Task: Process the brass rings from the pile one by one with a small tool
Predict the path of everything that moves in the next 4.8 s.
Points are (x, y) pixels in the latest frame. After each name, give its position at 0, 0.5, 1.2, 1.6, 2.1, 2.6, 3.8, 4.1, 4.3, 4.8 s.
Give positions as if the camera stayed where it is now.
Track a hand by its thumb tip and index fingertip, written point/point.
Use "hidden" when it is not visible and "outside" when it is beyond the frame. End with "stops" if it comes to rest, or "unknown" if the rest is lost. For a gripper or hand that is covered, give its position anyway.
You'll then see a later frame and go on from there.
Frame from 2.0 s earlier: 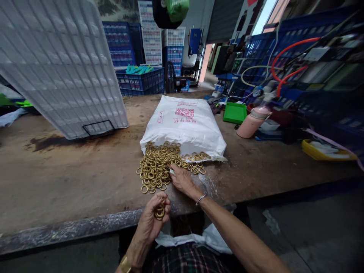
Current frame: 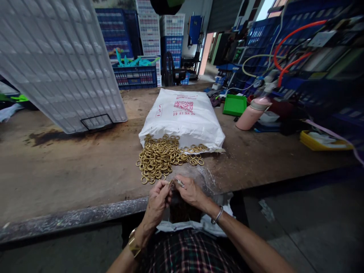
small trimming knife: (179, 183) (174, 183) (171, 183) (170, 187) (174, 167) (178, 165) (174, 178) (174, 176) (174, 176) (173, 183)
left hand: (170, 183)/(169, 189) (172, 186)/(170, 193) (166, 184)/(166, 190) (167, 185)/(166, 191) (168, 189)/(170, 197) (159, 182)/(161, 184) (169, 184)/(170, 186) (168, 182)/(169, 185) (167, 183)/(168, 186) (166, 182)/(165, 187)
right hand: (176, 182)/(175, 187) (179, 188)/(174, 186) (175, 185)/(169, 184) (176, 190)/(169, 189) (174, 169)/(172, 168) (174, 165)/(172, 168) (167, 177)/(168, 184) (168, 177)/(170, 184) (167, 177)/(169, 185) (171, 184)/(169, 187)

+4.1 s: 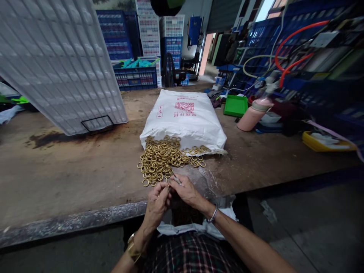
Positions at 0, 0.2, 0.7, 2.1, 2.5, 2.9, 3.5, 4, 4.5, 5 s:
small trimming knife: (176, 178) (176, 179) (175, 186) (169, 185) (171, 169) (180, 165) (186, 174) (183, 180) (183, 180) (185, 187)
brass ring: hidden hidden hidden hidden hidden hidden (173, 178) (175, 184) (175, 188) (179, 186)
handful of brass rings: hidden hidden hidden hidden (160, 202) (160, 201) (167, 195) hidden hidden hidden
left hand: (170, 185)/(171, 188) (170, 185)/(170, 189) (168, 185)/(167, 189) (166, 188)/(164, 196) (163, 188)/(165, 192) (164, 187)/(165, 185) (170, 181)/(170, 180) (176, 186)/(175, 191) (177, 188)/(176, 194) (179, 185)/(178, 193)
right hand: (170, 180)/(172, 187) (169, 180)/(171, 188) (173, 187)/(171, 190) (176, 187)/(172, 184) (171, 171)/(169, 166) (175, 165)/(174, 168) (176, 177)/(174, 179) (176, 181)/(180, 188) (176, 183)/(179, 190) (184, 187)/(183, 192)

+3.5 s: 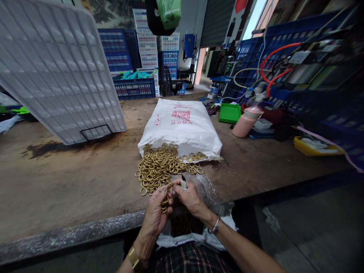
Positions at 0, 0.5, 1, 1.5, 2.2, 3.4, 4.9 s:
small trimming knife: (184, 182) (180, 187) (181, 188) (183, 195) (180, 184) (186, 170) (191, 194)
brass ring: (171, 186) (173, 192) (173, 197) (177, 194) hidden hidden hidden
brass ring: hidden hidden hidden hidden hidden (179, 170) (184, 200)
left hand: (167, 189)/(168, 189) (173, 194)/(173, 199) (174, 196)/(173, 203) (177, 193)/(176, 201) (182, 208)/(181, 218) (180, 221)/(179, 219) (186, 202)/(185, 206)
right hand: (173, 185)/(172, 187) (174, 189)/(177, 196) (174, 191)/(177, 198) (182, 195)/(181, 200) (186, 192)/(182, 189) (180, 169)/(178, 171) (185, 196)/(190, 204)

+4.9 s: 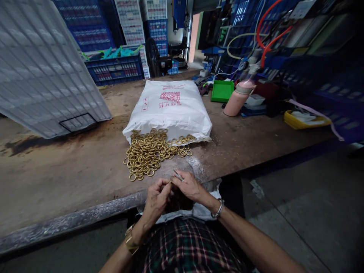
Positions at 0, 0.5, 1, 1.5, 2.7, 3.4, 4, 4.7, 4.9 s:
small trimming knife: (178, 176) (178, 180) (171, 184) (170, 183) (168, 166) (167, 169) (164, 179) (164, 156) (163, 154)
brass ring: (171, 182) (168, 182) (165, 185) (163, 184) hidden hidden hidden hidden hidden
brass ring: hidden hidden hidden hidden (157, 173) (159, 178) (157, 180) (155, 182) hidden
left hand: (172, 183)/(172, 187) (166, 181)/(166, 186) (166, 181)/(165, 186) (166, 184)/(165, 190) (155, 174)/(157, 174) (159, 178)/(162, 183) (156, 176)/(158, 183) (152, 178)/(156, 183) (151, 179)/(154, 180)
right hand: (172, 178)/(177, 185) (173, 179)/(173, 185) (176, 188)/(171, 186) (175, 184)/(171, 182) (159, 170)/(161, 173) (160, 173)/(163, 178) (167, 182)/(164, 183) (166, 158)/(166, 154) (164, 156)/(165, 153)

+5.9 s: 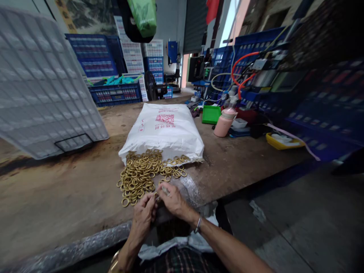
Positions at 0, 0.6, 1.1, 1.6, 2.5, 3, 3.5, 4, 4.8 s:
small trimming knife: (165, 190) (166, 190) (161, 194) (159, 201) (158, 190) (153, 184) (163, 183) (159, 190) (156, 202)
brass ring: (157, 194) (156, 199) (153, 202) (151, 202) (146, 206) hidden hidden hidden hidden
brass ring: hidden hidden hidden hidden hidden hidden (152, 193) (150, 200) (149, 203)
left hand: (157, 194)/(159, 199) (157, 200)/(159, 201) (152, 201)/(153, 211) (147, 201)/(149, 207) (144, 205)/(148, 213) (141, 205)/(142, 207) (150, 200)/(150, 194) (151, 201)/(154, 205) (147, 201)/(149, 209)
right hand: (160, 190)/(159, 194) (157, 193)/(160, 200) (153, 197)/(154, 202) (159, 204)/(154, 205) (160, 192)/(156, 188) (157, 186)/(154, 184) (155, 191)/(155, 189) (151, 195)/(155, 200) (160, 206)/(154, 207)

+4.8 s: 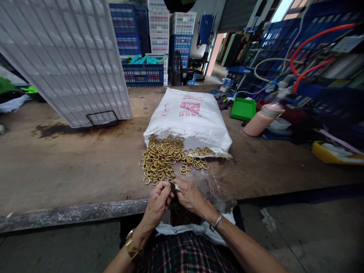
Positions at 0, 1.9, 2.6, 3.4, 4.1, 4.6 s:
small trimming knife: (176, 187) (186, 173) (180, 178) (175, 186) (184, 174) (183, 176)
brass ring: hidden (176, 179) (172, 185) (171, 186) (175, 189) hidden
left hand: (171, 184)/(170, 192) (174, 183)/(174, 181) (174, 185)/(173, 193) (172, 183)/(170, 190) (173, 188)/(176, 199) (167, 184)/(168, 188)
right hand: (179, 191)/(173, 191) (178, 179)/(178, 178) (173, 179)/(176, 186) (182, 190)/(175, 187) (187, 178)/(184, 174) (184, 177)/(183, 175)

